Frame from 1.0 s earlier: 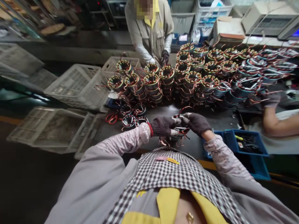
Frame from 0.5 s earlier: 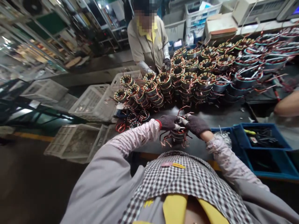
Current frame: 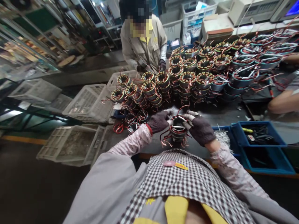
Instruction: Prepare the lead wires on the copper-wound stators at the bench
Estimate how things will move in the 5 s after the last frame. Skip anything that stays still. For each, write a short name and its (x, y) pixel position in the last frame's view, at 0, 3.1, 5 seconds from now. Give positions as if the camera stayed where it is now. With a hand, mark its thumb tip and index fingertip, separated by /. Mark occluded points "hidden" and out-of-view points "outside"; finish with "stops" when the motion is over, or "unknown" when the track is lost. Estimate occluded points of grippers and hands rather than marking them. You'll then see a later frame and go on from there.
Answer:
copper-wound stator with lead wires: (178, 126) (186, 122) (189, 123)
left hand: (170, 121)/(172, 115) (187, 116)/(191, 109) (190, 124)/(187, 124)

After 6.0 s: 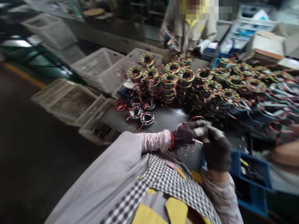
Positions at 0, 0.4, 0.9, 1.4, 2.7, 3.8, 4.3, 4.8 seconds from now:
copper-wound stator with lead wires: (197, 129) (190, 132) (195, 134) (192, 135) (208, 141) (201, 138) (202, 136) (210, 142)
thin black insulating sleeve: hidden hidden (207, 147) (202, 143) hidden (212, 146) (213, 143) (221, 149)
left hand: (210, 129)/(208, 127) (201, 132)/(197, 129) (203, 134)/(200, 133) (195, 130)/(192, 130) (218, 149)/(209, 144) (208, 137)/(198, 135) (210, 137)/(201, 135) (219, 144)/(208, 141)
right hand: (200, 131)/(198, 126) (198, 131)/(198, 128) (211, 151)/(209, 149) (205, 147)/(203, 146) (213, 143)/(210, 141) (201, 154)/(198, 152) unknown

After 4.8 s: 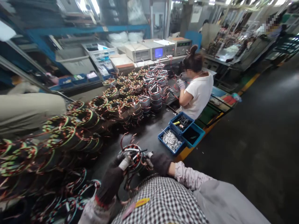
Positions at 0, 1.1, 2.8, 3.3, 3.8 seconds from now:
copper-wound stator with lead wires: (132, 157) (133, 157) (133, 157) (132, 157) (127, 162)
left hand: (134, 154)/(135, 154) (127, 157)/(126, 153) (133, 154)/(126, 150) (130, 157)/(125, 151) (137, 167)/(137, 154)
right hand: (144, 161)/(145, 160) (154, 156)/(153, 155) (155, 160)/(155, 160) unknown

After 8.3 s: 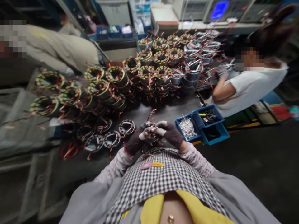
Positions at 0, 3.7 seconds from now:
copper-wound stator with lead wires: (151, 133) (123, 144)
left hand: (151, 132)/(153, 126) (147, 142)/(146, 135)
right hand: (155, 130)/(155, 129) (146, 133)/(145, 132)

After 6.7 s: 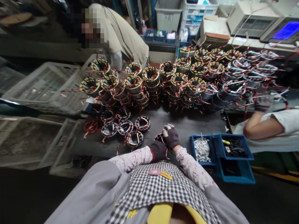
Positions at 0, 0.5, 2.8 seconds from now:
copper-wound stator with lead wires: (162, 141) (158, 116) (153, 116)
copper-wound stator with lead wires: hidden (163, 144) (157, 148)
right hand: (164, 130)/(164, 128) (177, 145)/(177, 143) (154, 148)/(155, 146)

